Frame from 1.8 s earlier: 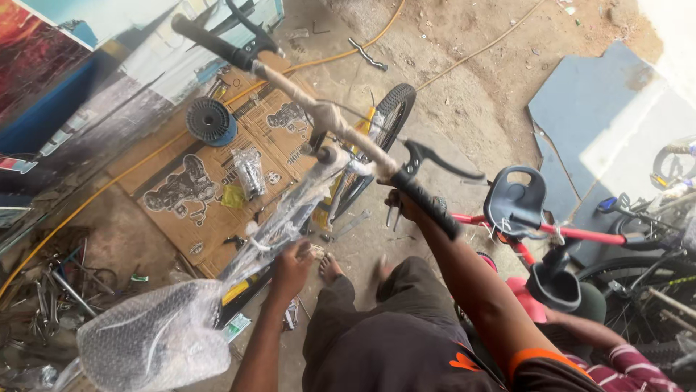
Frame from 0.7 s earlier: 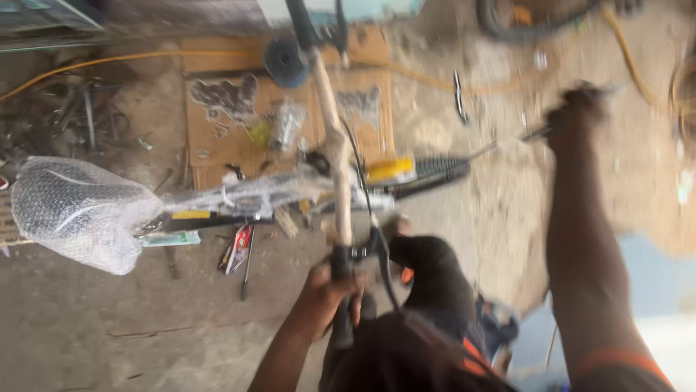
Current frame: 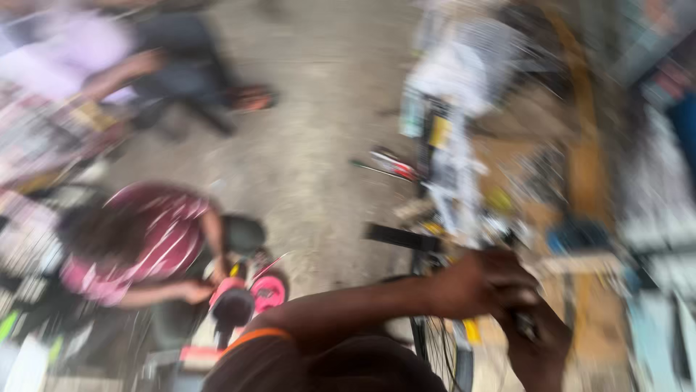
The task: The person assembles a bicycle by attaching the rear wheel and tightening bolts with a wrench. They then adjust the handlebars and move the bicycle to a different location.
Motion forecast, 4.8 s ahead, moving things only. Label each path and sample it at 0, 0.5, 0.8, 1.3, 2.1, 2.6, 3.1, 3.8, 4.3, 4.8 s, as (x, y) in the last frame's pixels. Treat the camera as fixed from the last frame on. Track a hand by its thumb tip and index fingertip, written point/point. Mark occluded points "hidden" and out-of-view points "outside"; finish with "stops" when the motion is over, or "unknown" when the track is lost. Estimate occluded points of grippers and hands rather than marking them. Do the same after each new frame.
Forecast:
yellow bicycle wrapped in plastic: (455, 185) (455, 185) (455, 185) (474, 205) (467, 205) (476, 205) (488, 204) (472, 200) stops
metal pliers: (525, 323) (583, 321) (601, 325) (614, 311) (608, 299) (547, 278) (541, 282) (548, 281) (550, 273) (546, 269)
left hand: (527, 306)/(528, 296) (545, 292)/(561, 281) (528, 293)/(535, 278) (603, 254)/(596, 261) (606, 258)/(583, 258) (647, 278)/(670, 200) (660, 236)/(658, 221) (578, 263)/(566, 247) (592, 258)/(581, 248) (598, 258)/(589, 246)
right hand: (496, 308)/(508, 306) (552, 308)/(551, 305) (568, 322)/(575, 315) (594, 294)/(588, 293) (584, 285)/(580, 278) (545, 261)/(538, 263) (537, 270)/(534, 265) (534, 268)/(529, 266) (546, 254)/(543, 255) (544, 252)/(546, 255)

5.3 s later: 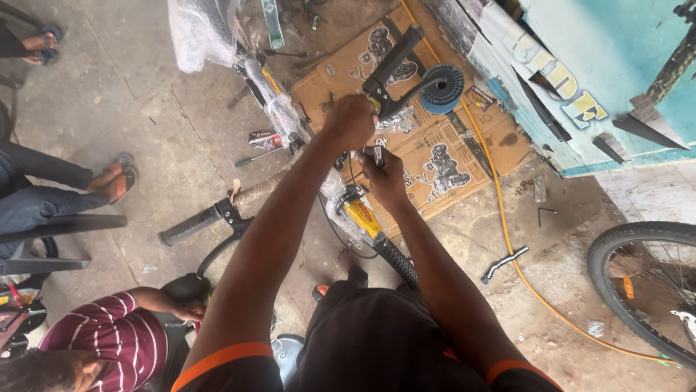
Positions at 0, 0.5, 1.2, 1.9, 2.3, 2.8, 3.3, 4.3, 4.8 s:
yellow bicycle wrapped in plastic: (296, 131) (295, 130) (294, 132) (295, 132) (302, 134) (312, 139) (310, 135) (340, 105) (340, 105)
metal pliers: (378, 154) (383, 151) (380, 151) (361, 140) (367, 135) (383, 153) (396, 169) (210, 134) hidden
left hand: (380, 115)/(374, 115) (378, 113)/(377, 112) (374, 115)/(376, 111) (417, 102)/(387, 35) (400, 83)/(381, 51) (400, 130)/(399, 118) (383, 143)/(387, 119) (199, 153)/(198, 146) (185, 157)/(187, 154)
right hand: (359, 152)/(356, 153) (363, 154)/(360, 156) (357, 150)/(352, 153) (346, 124)/(351, 133) (359, 116)/(364, 109) (365, 122)/(376, 115) (387, 167)/(389, 157) (189, 136)/(205, 139) (196, 125)/(198, 134)

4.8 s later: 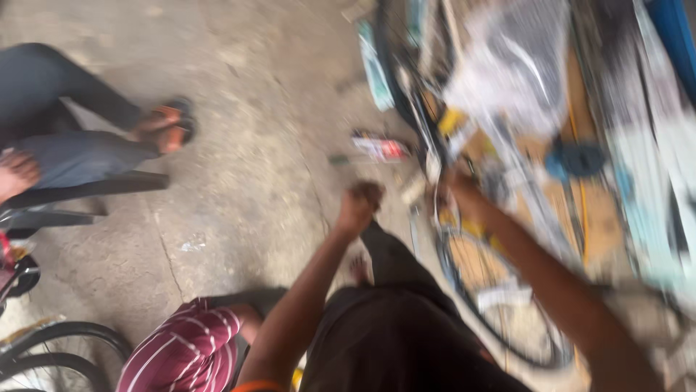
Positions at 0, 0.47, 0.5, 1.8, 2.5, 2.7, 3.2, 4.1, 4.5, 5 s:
left hand: (382, 190)/(379, 185) (333, 138)/(331, 144) (331, 134)/(329, 142) outside outside outside outside outside outside outside
right hand: (434, 170)/(423, 177) (403, 152)/(402, 142) (405, 147)/(404, 137) outside outside outside outside outside outside outside

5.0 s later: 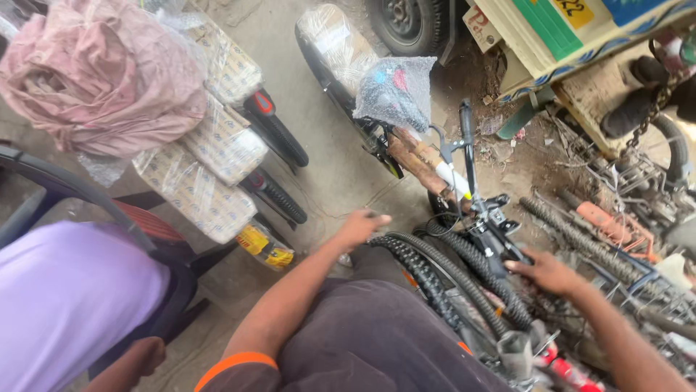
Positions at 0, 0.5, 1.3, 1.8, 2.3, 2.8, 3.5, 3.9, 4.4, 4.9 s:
small black and neon-green bicycle: (422, 161) (396, 128) (322, 66) (309, 49) (302, 40) (302, 30) (318, 74) (326, 90) (335, 134) (341, 124)
left hand: (388, 218)/(382, 220) (478, 189)/(477, 200) (363, 91)/(359, 98) (350, 65)/(325, 68) (350, 62)/(319, 62) (356, 55)/(325, 69) (358, 131)/(334, 123) (378, 178)/(367, 191) (357, 274)/(358, 280) (376, 256)/(384, 283)
right hand: (507, 267)/(509, 259) (481, 230)/(479, 206) (362, 128)/(357, 113) (343, 91)/(342, 82) (340, 86)/(328, 87) (354, 79)/(348, 82) (359, 53)/(325, 39) (375, 80)/(331, 64) (391, 130)/(347, 119) (318, 19)/(324, 21)

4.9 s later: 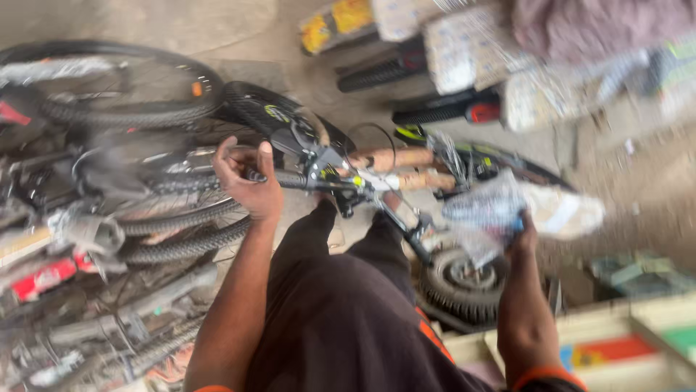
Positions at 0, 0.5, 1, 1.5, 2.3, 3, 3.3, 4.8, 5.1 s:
small black and neon-green bicycle: (411, 172) (409, 179) (356, 169) (297, 111) (240, 69) (185, 14) outside outside outside
left hand: (267, 146)/(234, 139) (267, 131)/(266, 140) outside (270, 155)/(236, 138) (185, 28)/(210, 55) (160, 17)/(157, 27) (239, 79)/(238, 84) outside outside
right hand: (518, 205)/(511, 209) (525, 200)/(515, 209) (473, 233)/(460, 232) (382, 188)/(373, 188) (365, 201)/(375, 203) (344, 104)/(355, 123) (303, 63)/(319, 84) outside outside

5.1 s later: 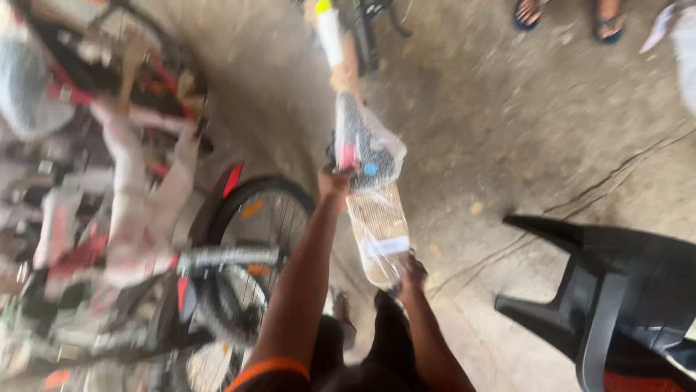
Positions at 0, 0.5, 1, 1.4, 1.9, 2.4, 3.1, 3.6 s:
small black and neon-green bicycle: (346, 85) (363, 77) (372, 90) (358, 59) (343, 6) outside outside outside
left hand: (362, 162)/(348, 157) (417, 147)/(405, 151) (323, 3)/(325, 8) outside outside outside outside outside
right hand: (409, 240)/(403, 248) (436, 163)/(453, 166) (449, 129)/(444, 145) (440, 127)/(432, 147) (434, 64)/(428, 94) outside outside outside

